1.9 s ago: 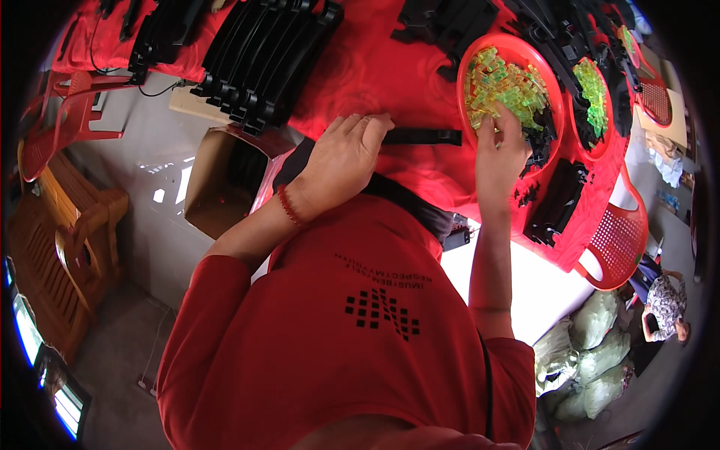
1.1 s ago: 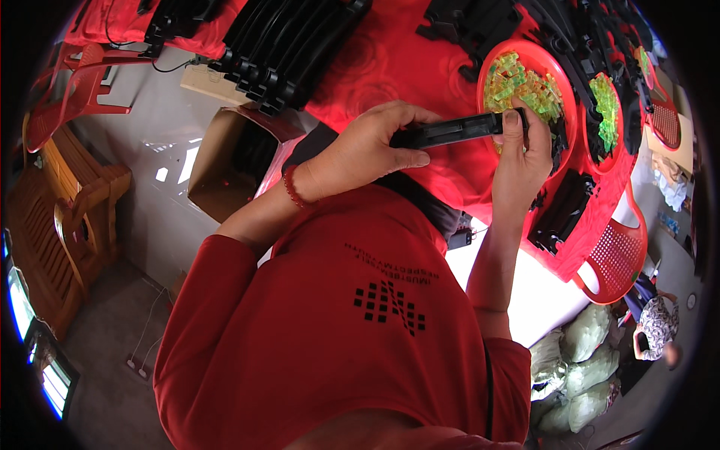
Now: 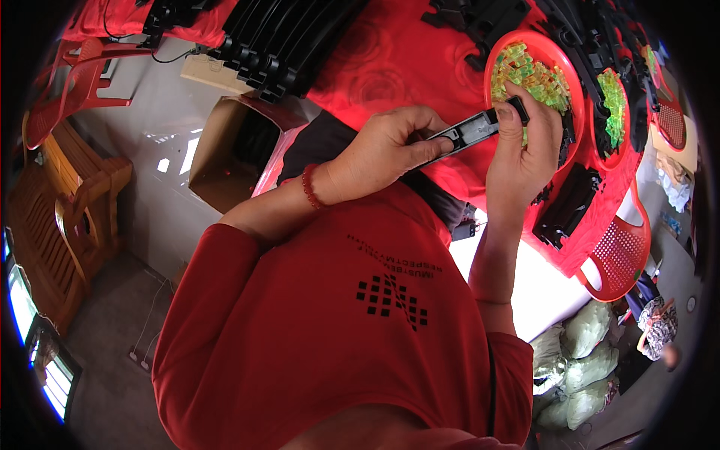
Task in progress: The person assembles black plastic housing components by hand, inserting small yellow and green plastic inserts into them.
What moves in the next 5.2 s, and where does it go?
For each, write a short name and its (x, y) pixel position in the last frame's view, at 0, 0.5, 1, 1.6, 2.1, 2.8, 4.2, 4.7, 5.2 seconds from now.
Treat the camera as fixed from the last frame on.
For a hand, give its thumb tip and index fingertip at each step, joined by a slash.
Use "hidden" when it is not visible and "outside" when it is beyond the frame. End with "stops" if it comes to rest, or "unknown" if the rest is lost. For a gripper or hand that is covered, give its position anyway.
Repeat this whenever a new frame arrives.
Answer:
long black plastic housing: (456, 137) (450, 156) (431, 120) (428, 116) (426, 120) (437, 115) stops
left hand: (444, 149)/(448, 144) (443, 124)/(457, 153) (422, 99)/(439, 119) (418, 102)/(432, 116) (416, 105)/(428, 119) (424, 108)/(435, 121) (427, 106)/(437, 120) (426, 107)/(436, 120) (423, 101)/(432, 113)
right hand: (495, 102)/(506, 88) (514, 104)/(516, 90) (432, 139)/(453, 110) (422, 146)/(442, 107) (421, 145)/(440, 109) (425, 146)/(448, 114) (425, 145)/(451, 114) (423, 145)/(450, 114) (426, 141)/(447, 108)

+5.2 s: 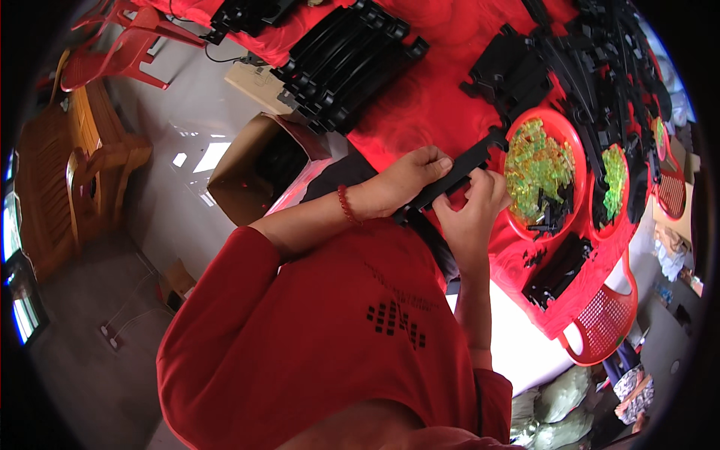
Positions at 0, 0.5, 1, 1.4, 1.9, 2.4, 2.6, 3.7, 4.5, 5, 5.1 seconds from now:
long black plastic housing: (454, 175) (458, 175) (459, 176) (444, 167) (320, 36) (322, 34) (324, 36) (475, 167) (466, 163) (465, 165) (466, 171)
left hand: (447, 160)/(451, 172) (451, 163)/(452, 168) (450, 166)/(452, 166) (439, 152)/(443, 165) (341, 60)/(318, 31) (327, 50)/(313, 24) (327, 53)/(315, 25) (466, 200)/(479, 164) (459, 175)/(464, 145) stops
right hand: (442, 196)/(466, 170) (441, 190)/(468, 173) (445, 192)/(467, 174) (444, 196)/(470, 166) (460, 182)/(460, 169) (457, 184)/(454, 171) (457, 183)/(454, 172) (490, 172)/(505, 157) (450, 185)/(478, 165) (452, 188)/(476, 167) (458, 185)/(478, 170)

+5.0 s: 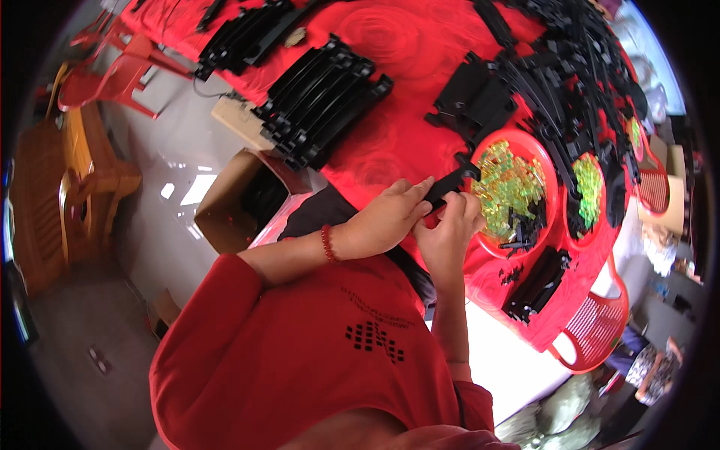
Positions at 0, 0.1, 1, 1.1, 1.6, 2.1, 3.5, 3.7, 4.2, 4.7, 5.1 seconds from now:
long black plastic housing: (434, 193) (435, 199) (305, 73) (299, 76) (294, 78) (302, 79) stops
small yellow-green insert: hidden hidden hidden hidden hidden hidden hidden hidden hidden (507, 200) (465, 205)
left hand: (426, 207)/(432, 177) (429, 208)/(435, 179) (316, 82)/(307, 68) (304, 76)/(297, 66) (296, 75)/(290, 65) (294, 69)/(285, 56) (421, 229)/(452, 198) (434, 229)/(452, 220) (433, 198)/(446, 207) (433, 204)/(447, 204) (437, 209)/(450, 209)
right hand: (423, 216)/(445, 195) (428, 213)/(446, 198) (433, 211)/(436, 195) (434, 210)/(436, 196) (433, 210)/(432, 200) (434, 210)/(432, 201) (497, 224)/(505, 206) (497, 222)/(495, 212) (497, 203)/(506, 193) (507, 208)/(513, 203) (472, 211)/(477, 205)

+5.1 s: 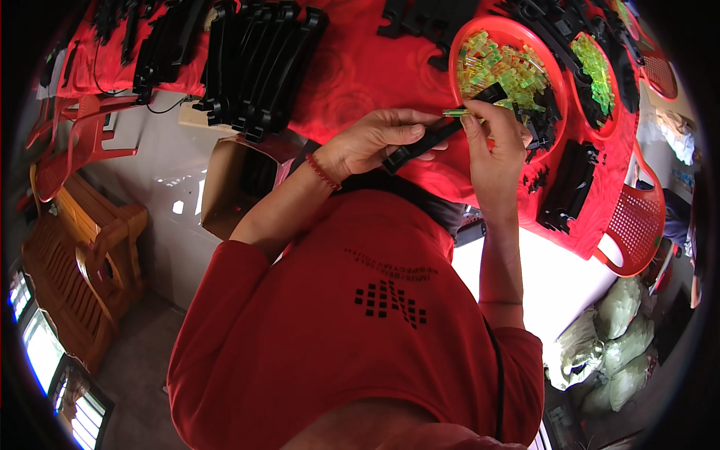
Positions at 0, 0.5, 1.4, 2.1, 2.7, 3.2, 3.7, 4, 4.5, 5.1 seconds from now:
long black plastic housing: (444, 126) (444, 126) (443, 125) (437, 119) (436, 121) (439, 121) (442, 123) (440, 123) (437, 126) (431, 119)
small yellow-green insert: (454, 112) (446, 120) (440, 123) (434, 119) (433, 118) (433, 122) hidden hidden hidden (427, 120)
left hand: (424, 127)/(441, 122) (424, 126)/(440, 123) (426, 131)/(439, 124) (424, 128)/(441, 115) (421, 134)/(440, 112) (423, 139)/(437, 112) (428, 148)/(442, 109) (423, 141)/(437, 108) (426, 152)/(437, 113) (418, 136)/(429, 107)
right hand: (464, 117)/(468, 108) (459, 119)/(462, 112) (449, 124)/(452, 116) (442, 133)/(447, 112) (431, 140)/(430, 121) (442, 128)/(463, 113) (430, 132)/(437, 125) (435, 124)/(437, 116) (433, 127)/(437, 121) (499, 144)/(507, 135)

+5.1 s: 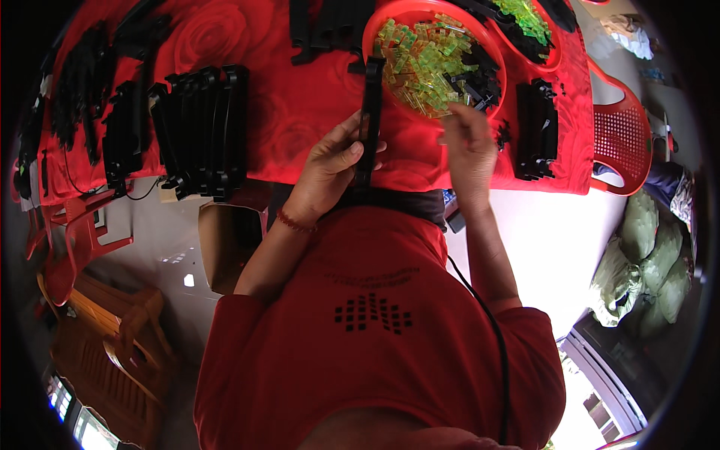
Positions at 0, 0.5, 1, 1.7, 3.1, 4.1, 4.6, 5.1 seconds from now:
long black plastic housing: (369, 124) (371, 129) (373, 129) (373, 130) (372, 130) (366, 138) (364, 171) (365, 184)
small black plastic clip: hidden hidden hidden hidden hidden (440, 102) (415, 171) (407, 185)
left hand: (361, 144)/(366, 113) (357, 147)/(369, 117) (357, 146)/(372, 120) (358, 147)/(372, 121) (358, 145)/(372, 119) (357, 155)/(368, 125) (391, 205)/(384, 156) (390, 206)/(386, 165)
right hand: (445, 120)/(450, 108) (462, 97)/(454, 76) (493, 61)/(491, 54) (491, 56)/(491, 50) (457, 75)/(460, 74) (447, 99)/(439, 82) (423, 168)/(404, 138) (415, 188)/(417, 171)

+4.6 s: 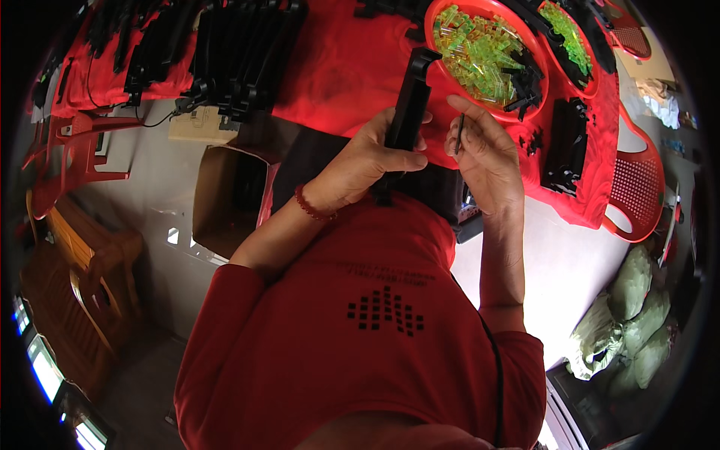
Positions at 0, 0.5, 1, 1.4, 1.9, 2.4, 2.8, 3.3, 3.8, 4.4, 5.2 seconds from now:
long black plastic housing: (404, 124) (401, 140) (399, 141) (404, 145) (401, 148) (398, 144) (395, 143) (396, 142) (399, 144) (405, 148) (404, 153)
small black plastic clip: (459, 134) (446, 149) (431, 162) (442, 160) (437, 160) (445, 149) (447, 143) (439, 146) (436, 148) (430, 158) (436, 159)
left hand: (426, 163)/(427, 117) (424, 166)/(425, 129) (420, 169)/(425, 128) (427, 177)/(426, 134) (422, 175)/(425, 141) (420, 169)/(420, 134) (417, 169)/(416, 134) (419, 169)/(418, 131) (422, 172)/(421, 132) (421, 179)/(423, 148) (420, 177)/(430, 150)
right hand: (469, 130)/(453, 101) (453, 154)/(459, 137) (432, 182)/(431, 179) (447, 164)/(462, 140) (458, 156)/(458, 138) (452, 153)/(445, 152) (454, 147)/(446, 144) (442, 154)/(437, 147) (442, 153)/(438, 150) (448, 148)/(439, 140) (448, 145)/(446, 141)

